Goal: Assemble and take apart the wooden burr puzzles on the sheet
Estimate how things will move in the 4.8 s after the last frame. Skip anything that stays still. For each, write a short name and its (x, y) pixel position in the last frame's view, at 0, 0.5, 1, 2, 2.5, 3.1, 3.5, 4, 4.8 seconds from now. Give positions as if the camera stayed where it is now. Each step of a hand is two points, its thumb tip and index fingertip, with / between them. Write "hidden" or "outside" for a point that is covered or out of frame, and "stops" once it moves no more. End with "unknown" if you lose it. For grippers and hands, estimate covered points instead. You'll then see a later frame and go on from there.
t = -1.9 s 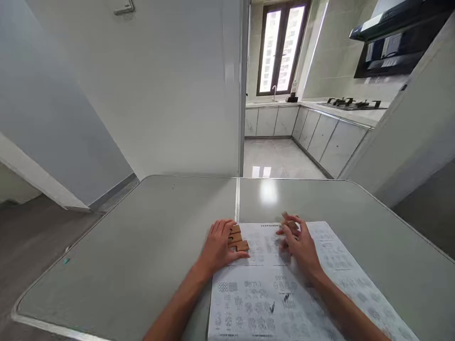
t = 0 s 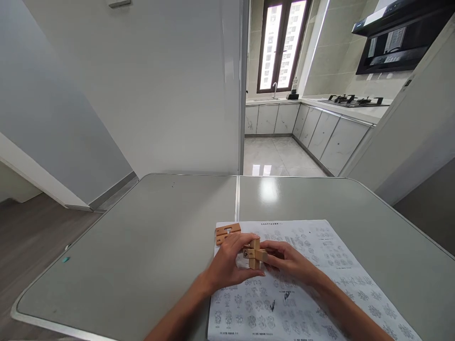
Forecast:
light wooden notched block: (255, 254) (254, 247) (254, 249) (250, 248) (254, 252) (254, 253) (253, 251) (248, 249) (244, 241)
light wooden notched block: hidden hidden hidden hidden hidden hidden (257, 246) (258, 245) (248, 234)
left hand: (267, 281)/(259, 240) (265, 273)/(255, 237) (267, 274)/(257, 239) (265, 269)/(252, 237) (268, 276)/(256, 240) (269, 280)/(258, 241) (268, 280)/(254, 238) (253, 252)/(253, 239) (243, 239)/(242, 234)
right hand: (263, 256)/(255, 256) (260, 252)/(257, 259) (261, 252)/(262, 264) (258, 255)/(255, 261) (262, 262)/(257, 259) (263, 263)/(256, 249) (260, 261)/(252, 238) stops

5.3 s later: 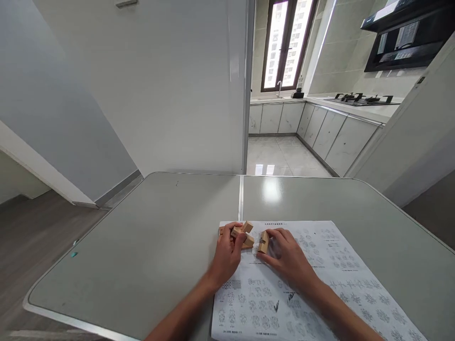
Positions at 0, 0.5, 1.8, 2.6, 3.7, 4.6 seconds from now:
light wooden notched block: (263, 242) (262, 244) (263, 243) (263, 243) (263, 244) (261, 259)
light wooden notched block: (243, 237) (248, 241) (252, 256) (246, 263) (253, 268) (254, 266)
light wooden notched block: (246, 228) (252, 232) (253, 239) (246, 241) (271, 243) (269, 253)
left hand: (243, 231)/(243, 228) (243, 234)/(247, 230) (250, 235)/(243, 241) (243, 226)/(236, 239) (256, 251)/(259, 255) (258, 251)/(259, 252)
right hand: (260, 251)/(263, 234) (263, 246)/(263, 230) (259, 261)/(256, 260) (255, 271)/(248, 276) (272, 232)/(267, 234) (266, 239)/(267, 244)

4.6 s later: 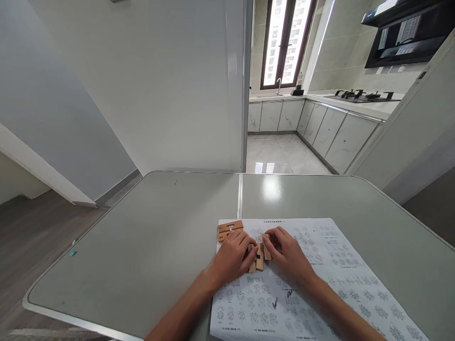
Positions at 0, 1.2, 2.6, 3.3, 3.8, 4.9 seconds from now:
light wooden notched block: (259, 257) (236, 262) (230, 260) stops
light wooden notched block: (252, 264) (229, 264) (223, 261) stops
light wooden notched block: (267, 251) (244, 263) (237, 260) stops
left hand: (256, 249)/(257, 250) (220, 215)/(224, 221) (222, 217)/(229, 215) (216, 214)/(219, 214) stops
right hand: (264, 237)/(265, 242) (253, 269)/(244, 262) (251, 271)/(240, 267) (256, 258)/(249, 262) stops

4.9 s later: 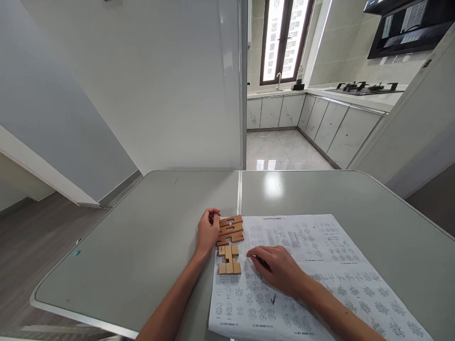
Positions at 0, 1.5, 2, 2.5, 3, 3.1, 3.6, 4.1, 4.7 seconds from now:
brown slotted wooden slat: (231, 221) (232, 219) (233, 216) (234, 211) (244, 210) (247, 210) (260, 212) (271, 218) (269, 222)
brown slotted wooden slat: (231, 229) (232, 227) (234, 224) (236, 218) (247, 217) (250, 217) (264, 220) (271, 224) (270, 223)
brown slotted wooden slat: (231, 239) (235, 236) (239, 232) (238, 228) (249, 226) (252, 225) (266, 227) (276, 229) (280, 229)
left hand: (217, 213)/(220, 214) (229, 237)/(232, 216) (229, 234)/(233, 214) (232, 228)/(233, 214) (240, 227)/(237, 219) (244, 228)/(239, 219) (259, 229)/(252, 218) (267, 231)/(261, 225) (269, 231)/(268, 227)
right hand: (254, 258)/(247, 259) (255, 255)/(247, 258) (255, 254)/(247, 257) (255, 252)/(248, 255) (255, 252)/(248, 254) (255, 251)/(249, 254) (256, 251)/(250, 255) (255, 250)/(252, 256) (279, 221)/(275, 216)

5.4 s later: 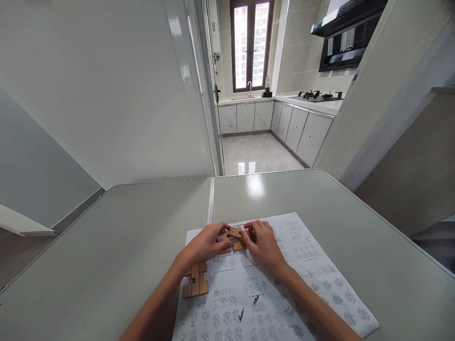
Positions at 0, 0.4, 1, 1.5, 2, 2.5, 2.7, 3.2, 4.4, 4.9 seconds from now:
brown slotted wooden slat: (229, 233) (227, 231) (223, 221) (229, 219) (231, 224) (228, 220) (220, 217) (209, 211) (212, 216) (214, 216)
brown slotted wooden slat: (234, 247) (234, 247) (234, 247) (234, 247) (234, 247) (234, 247) (234, 247) (234, 247) (225, 251) (228, 253)
left hand: (235, 241)/(233, 238) (231, 234)/(232, 231) (222, 221)/(224, 225) (227, 228)/(231, 220) (231, 234)/(236, 220) (226, 231)/(231, 216) (218, 226)/(222, 212) (209, 220)/(211, 208) (211, 223)/(215, 212) (213, 223)/(216, 213)
right hand: (244, 231)/(244, 231) (240, 234)/(241, 233) (238, 234)/(239, 240) (240, 232)/(240, 238) (240, 232)/(241, 238) (235, 238)/(235, 238) (235, 238)/(237, 249) (235, 239)/(239, 253) (231, 256)/(232, 252) (233, 257)/(236, 250)

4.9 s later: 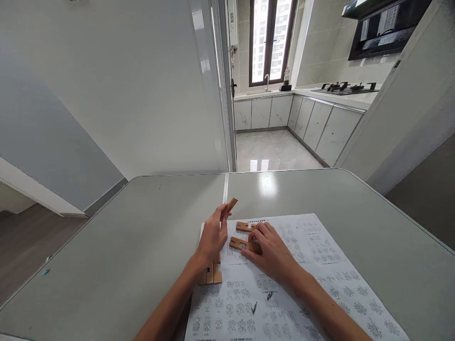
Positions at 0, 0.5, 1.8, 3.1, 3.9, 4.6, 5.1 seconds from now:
brown slotted wooden slat: (229, 208) (229, 208) (236, 212) (242, 216) (251, 222) (252, 225) (253, 226)
brown slotted wooden slat: (243, 244) (243, 243) (251, 224) (251, 224) (250, 222) (249, 225) (249, 226)
left hand: (228, 216)/(231, 205) (227, 216)/(231, 206) (237, 219)/(239, 209) (243, 227)/(245, 209) (250, 236)/(260, 218) (249, 238)/(260, 218) (248, 241)/(258, 219)
right hand: (246, 249)/(249, 244) (245, 247)/(250, 251) (253, 226)/(246, 221) (256, 224)/(248, 238) (254, 227)/(248, 240) (252, 231)/(252, 249) (253, 232)/(252, 251)

